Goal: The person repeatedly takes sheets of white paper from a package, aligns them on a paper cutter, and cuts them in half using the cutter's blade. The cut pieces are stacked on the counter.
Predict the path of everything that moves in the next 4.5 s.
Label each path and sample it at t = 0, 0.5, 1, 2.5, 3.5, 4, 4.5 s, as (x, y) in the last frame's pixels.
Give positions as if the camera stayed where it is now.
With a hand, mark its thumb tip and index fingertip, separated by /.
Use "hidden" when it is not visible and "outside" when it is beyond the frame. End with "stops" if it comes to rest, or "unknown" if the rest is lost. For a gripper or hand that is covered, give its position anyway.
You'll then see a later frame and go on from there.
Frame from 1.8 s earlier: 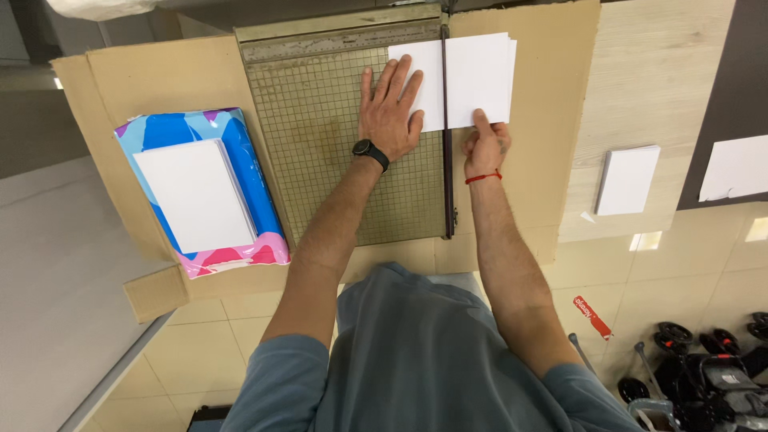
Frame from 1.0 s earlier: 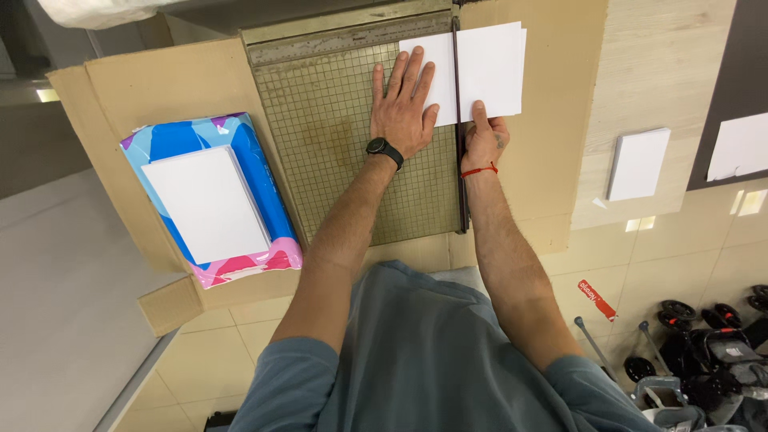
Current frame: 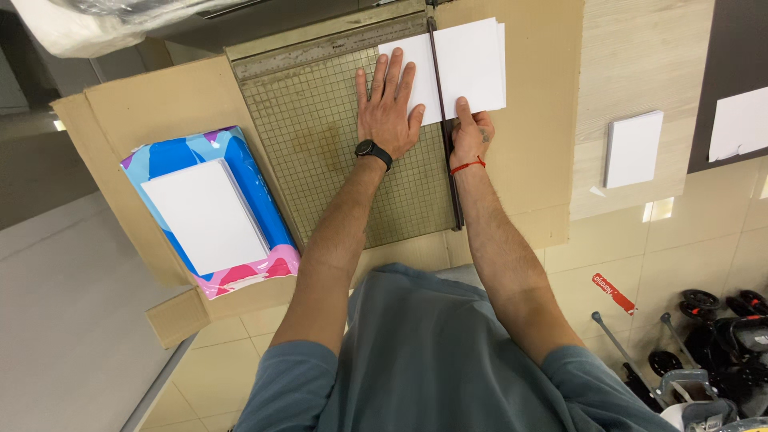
black paper cutter blade arm: outside outside outside outside (460, 147) (455, 131) (449, 122)
right hand: (462, 96)/(474, 124) (462, 95)/(471, 124) (456, 98)/(455, 106) unknown

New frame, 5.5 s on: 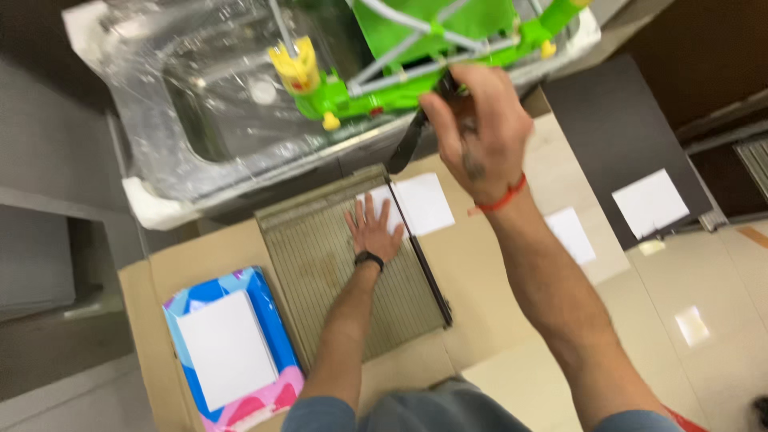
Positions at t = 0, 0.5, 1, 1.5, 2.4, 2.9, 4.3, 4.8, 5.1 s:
bunch of white paper sheets: (408, 208) (405, 206) (411, 212) (426, 215) (452, 251) (513, 349) (363, 309) (358, 308) (358, 302)
black paper cutter blade arm: (414, 130) (362, 44) (385, 129) stops
left hand: (403, 223)/(386, 197) (397, 220)/(381, 195) (390, 237)/(380, 210) (405, 239)/(389, 212) (456, 259)/(452, 228) (501, 346)/(499, 313) (339, 321)/(345, 315) (337, 321)/(343, 314) (338, 317)/(330, 302)
right hand: (429, 97)/(452, 73) outside (417, 189)/(419, 186) (445, 235)/(447, 237) (518, 356)/(520, 366) (524, 357)/(524, 353) (372, 313)/(369, 306) (368, 312)/(365, 303) (373, 308)/(374, 298)

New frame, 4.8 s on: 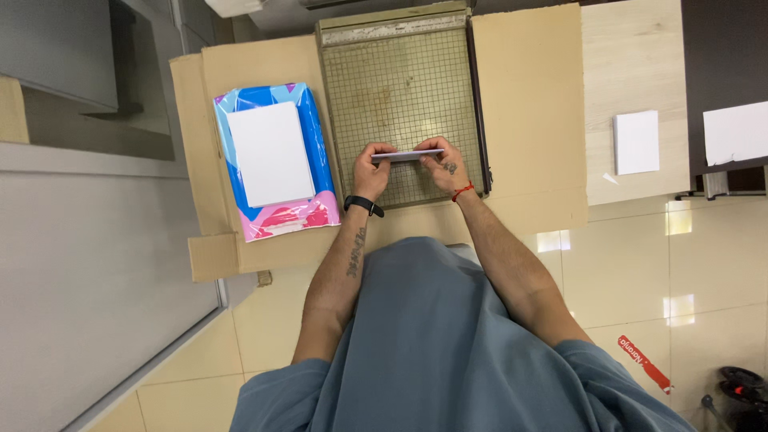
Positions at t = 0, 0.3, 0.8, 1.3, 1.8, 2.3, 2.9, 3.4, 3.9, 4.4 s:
bunch of white paper sheets: (407, 155) (407, 151) (491, 170) (635, 157) (636, 149) (627, 151) (625, 150) (633, 156) stops
left hand: (387, 156)/(395, 148) (388, 154)/(382, 138) (429, 170)/(427, 147) (412, 241)/(410, 240) (414, 316)/(418, 313) (424, 299)/(421, 296) (419, 314)/(412, 309) (403, 326)/(394, 323) (392, 326)/(382, 323) (375, 315)/(372, 311)
right hand: (419, 155)/(418, 145) (424, 155)/(426, 146) (514, 186)/(514, 185) (640, 181)/(635, 189) (644, 167)/(645, 182) (636, 172)/(630, 177) (635, 177)/(625, 189) (602, 197)/(596, 212) (577, 189)/(574, 206) (449, 219)/(458, 223)

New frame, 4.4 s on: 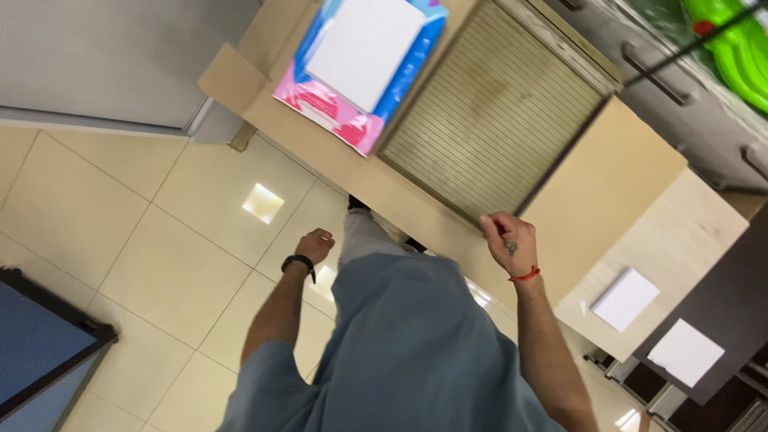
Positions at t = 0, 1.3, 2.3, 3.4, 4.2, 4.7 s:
bunch of white paper sheets: (365, 50) (365, 50) (366, 46) (372, 43) stops
left hand: (335, 241)/(334, 236) (303, 122)/(302, 115) (317, 84)/(311, 65) (327, 74)/(329, 75) (329, 72)/(334, 75) (327, 73)/(317, 71)
right hand: (481, 215)/(484, 225) (345, 98)/(351, 82) (344, 94)/(354, 72) (344, 85)/(357, 69) (346, 89)/(362, 66) (347, 87)/(362, 66)

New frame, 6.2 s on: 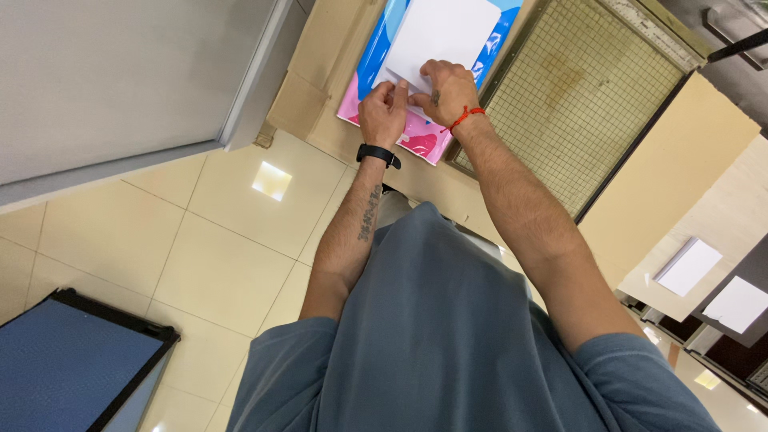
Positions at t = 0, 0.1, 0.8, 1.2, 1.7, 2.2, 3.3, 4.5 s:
bunch of white paper sheets: (442, 41) (441, 40) (439, 44) (440, 44) (442, 42) (440, 42) (464, 57) (563, 167)
left hand: (402, 82)/(402, 90) (402, 81)/(399, 103) (402, 81)/(392, 88) (403, 80)/(403, 80) (404, 81)/(403, 76) (401, 82)/(399, 77) (421, 89)/(402, 38) (540, 156)/(529, 156)
right hand: (408, 97)/(422, 74) (406, 99)/(421, 75) (414, 98)/(423, 77) (414, 100)/(424, 76) (417, 98)/(426, 76) (415, 96)/(424, 75) (508, 106)/(499, 105) (582, 194)/(586, 191)

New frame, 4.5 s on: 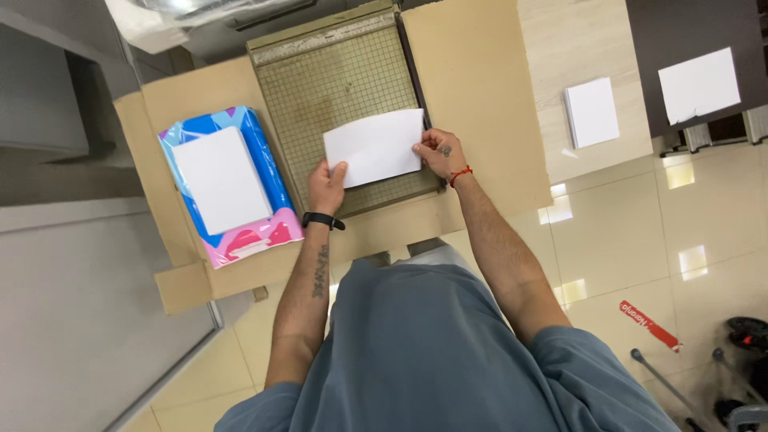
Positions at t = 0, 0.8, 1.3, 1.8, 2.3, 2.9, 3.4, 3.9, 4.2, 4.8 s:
bunch of white paper sheets: (374, 146) (403, 101) (398, 72) (398, 70) (398, 73) (397, 74) (407, 67) stops
left hand: (342, 160)/(342, 164) (373, 123)/(351, 104) (376, 93)/(372, 67) (376, 90)/(372, 64) (378, 91)/(372, 66) (379, 90)/(372, 66) (383, 96)/(381, 64) (387, 89)/(385, 65) (389, 90)/(386, 66) (391, 93)/(387, 66)
right hand: (415, 146)/(416, 141) (434, 104)/(436, 103) (434, 74)/(440, 76) (429, 72)/(440, 74) (430, 76)/(442, 76) (431, 75)/(447, 80) (424, 79)/(432, 76) (426, 75)/(436, 73) stops

